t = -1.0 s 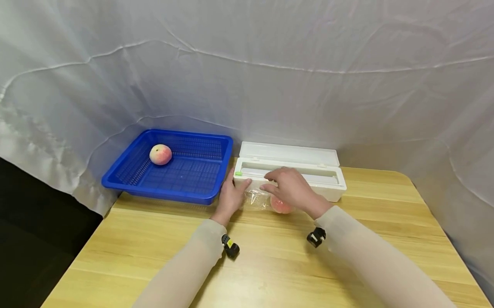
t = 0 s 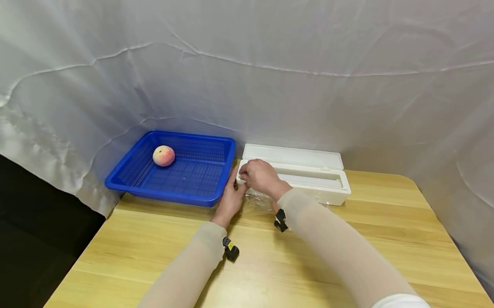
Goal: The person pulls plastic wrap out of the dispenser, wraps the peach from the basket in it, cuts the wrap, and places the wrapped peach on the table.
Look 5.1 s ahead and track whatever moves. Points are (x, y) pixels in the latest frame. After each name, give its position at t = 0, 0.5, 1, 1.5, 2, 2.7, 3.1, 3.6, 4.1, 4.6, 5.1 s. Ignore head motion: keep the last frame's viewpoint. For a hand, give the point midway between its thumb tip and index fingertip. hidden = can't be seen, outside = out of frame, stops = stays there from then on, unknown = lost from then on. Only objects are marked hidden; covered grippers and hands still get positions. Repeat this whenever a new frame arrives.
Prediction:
small green cutter slider: hidden hidden hidden (252, 177) (256, 178) (262, 178) (265, 178) (270, 180) (277, 181) (286, 182) (291, 181)
right hand: (241, 177) (243, 176) (246, 177) (251, 177) (256, 179) (262, 179) (265, 179) (270, 180) (277, 181) (285, 181) (289, 182)

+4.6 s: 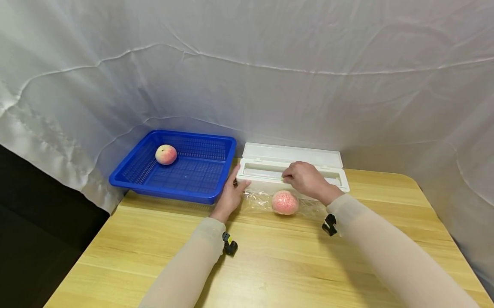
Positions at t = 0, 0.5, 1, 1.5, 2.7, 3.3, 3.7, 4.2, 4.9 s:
pink and yellow peach: (285, 203) (285, 203) (285, 203) (285, 203) (285, 203) (285, 203) (285, 203) (282, 202) (287, 215)
clear plastic wrap sheet: (285, 203) (285, 203) (285, 203) (285, 203) (285, 203) (285, 203) (285, 203) (271, 203) (286, 215)
small green cutter slider: (285, 180) (290, 179) (295, 180) (306, 181) (334, 184) (344, 185) stops
left hand: (245, 171) (244, 172) (244, 172) (245, 171) (245, 171) (245, 171) (244, 170) (242, 172) (282, 221)
right hand: (284, 179) (288, 180) (295, 181) (306, 182) (334, 187) (345, 187) (315, 191) (285, 203) (285, 215)

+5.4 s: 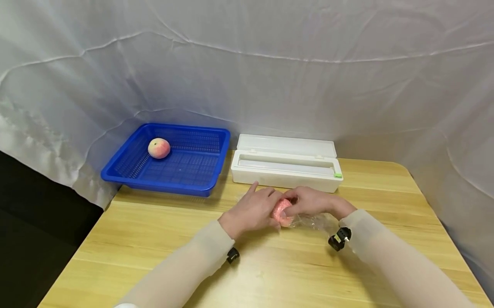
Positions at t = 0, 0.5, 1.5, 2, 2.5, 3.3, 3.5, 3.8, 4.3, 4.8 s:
pink and yellow peach: (283, 213) (281, 211) (281, 213) (280, 213) (279, 217) (267, 212) (263, 210) stops
clear plastic wrap sheet: (292, 217) (281, 212) (270, 210) (269, 210) (271, 218) (269, 212) (270, 207) (270, 209) stops
left hand: (284, 212) (286, 208) (242, 186) (237, 189) (271, 194) (270, 213) (266, 211) (267, 212) (269, 213) (271, 209)
right hand: (281, 210) (282, 212) (283, 211) (283, 212) (280, 215) (292, 194) (312, 184) (314, 192) (309, 188) (305, 180)

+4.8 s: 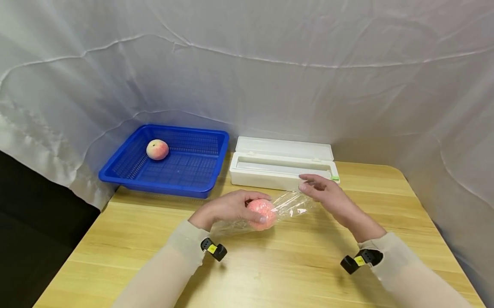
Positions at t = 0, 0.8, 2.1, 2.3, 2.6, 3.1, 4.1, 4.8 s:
pink and yellow peach: (262, 215) (265, 214) (266, 210) (265, 208) (266, 201) (274, 204) (273, 210) (277, 209)
clear plastic wrap sheet: (269, 212) (271, 210) (269, 207) (267, 206) (269, 199) (275, 203) (277, 204) (278, 207)
left hand: (270, 211) (273, 209) (270, 200) (270, 199) (272, 193) (283, 201) (278, 208) (283, 206)
right hand: (303, 182) (303, 176) (307, 172) (306, 166) (290, 179) (277, 185) (291, 176) (277, 187)

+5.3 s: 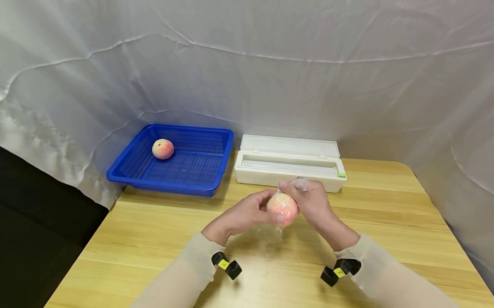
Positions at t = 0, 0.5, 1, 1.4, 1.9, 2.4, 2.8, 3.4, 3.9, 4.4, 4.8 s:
pink and yellow peach: (282, 210) (278, 209) (281, 215) (285, 218) (288, 218) (288, 209) (284, 203) (280, 207) (281, 210) (277, 207) (272, 207)
clear plastic wrap sheet: (282, 208) (283, 202) (287, 207) (290, 211) (292, 212) (286, 200) (284, 194) (281, 196) (283, 198) (277, 196) (273, 196)
left hand: (286, 207) (279, 210) (284, 216) (287, 219) (287, 218) (284, 209) (283, 197) (292, 200) (290, 198) (283, 192) (279, 191)
right hand: (282, 187) (299, 183) (304, 184) (295, 191) (291, 199) (287, 198) (286, 194) (286, 197) (286, 195) (283, 191) (276, 198)

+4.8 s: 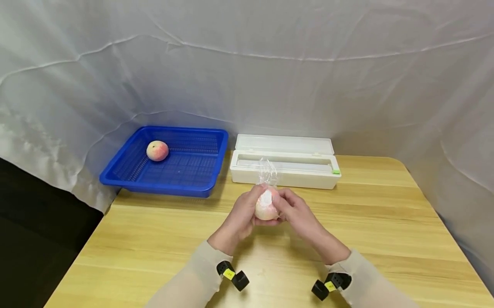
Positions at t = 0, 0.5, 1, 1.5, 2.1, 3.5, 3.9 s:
pink and yellow peach: (268, 205) (264, 203) (264, 204) (270, 203) (274, 202) (276, 199) (279, 203)
clear plastic wrap sheet: (268, 194) (265, 196) (265, 198) (271, 195) (274, 195) (276, 188) (279, 192)
left hand: (274, 189) (269, 187) (271, 190) (274, 187) (273, 188) (282, 199) (284, 203)
right hand: (272, 197) (269, 205) (271, 205) (275, 198) (278, 194) (278, 191) (281, 190)

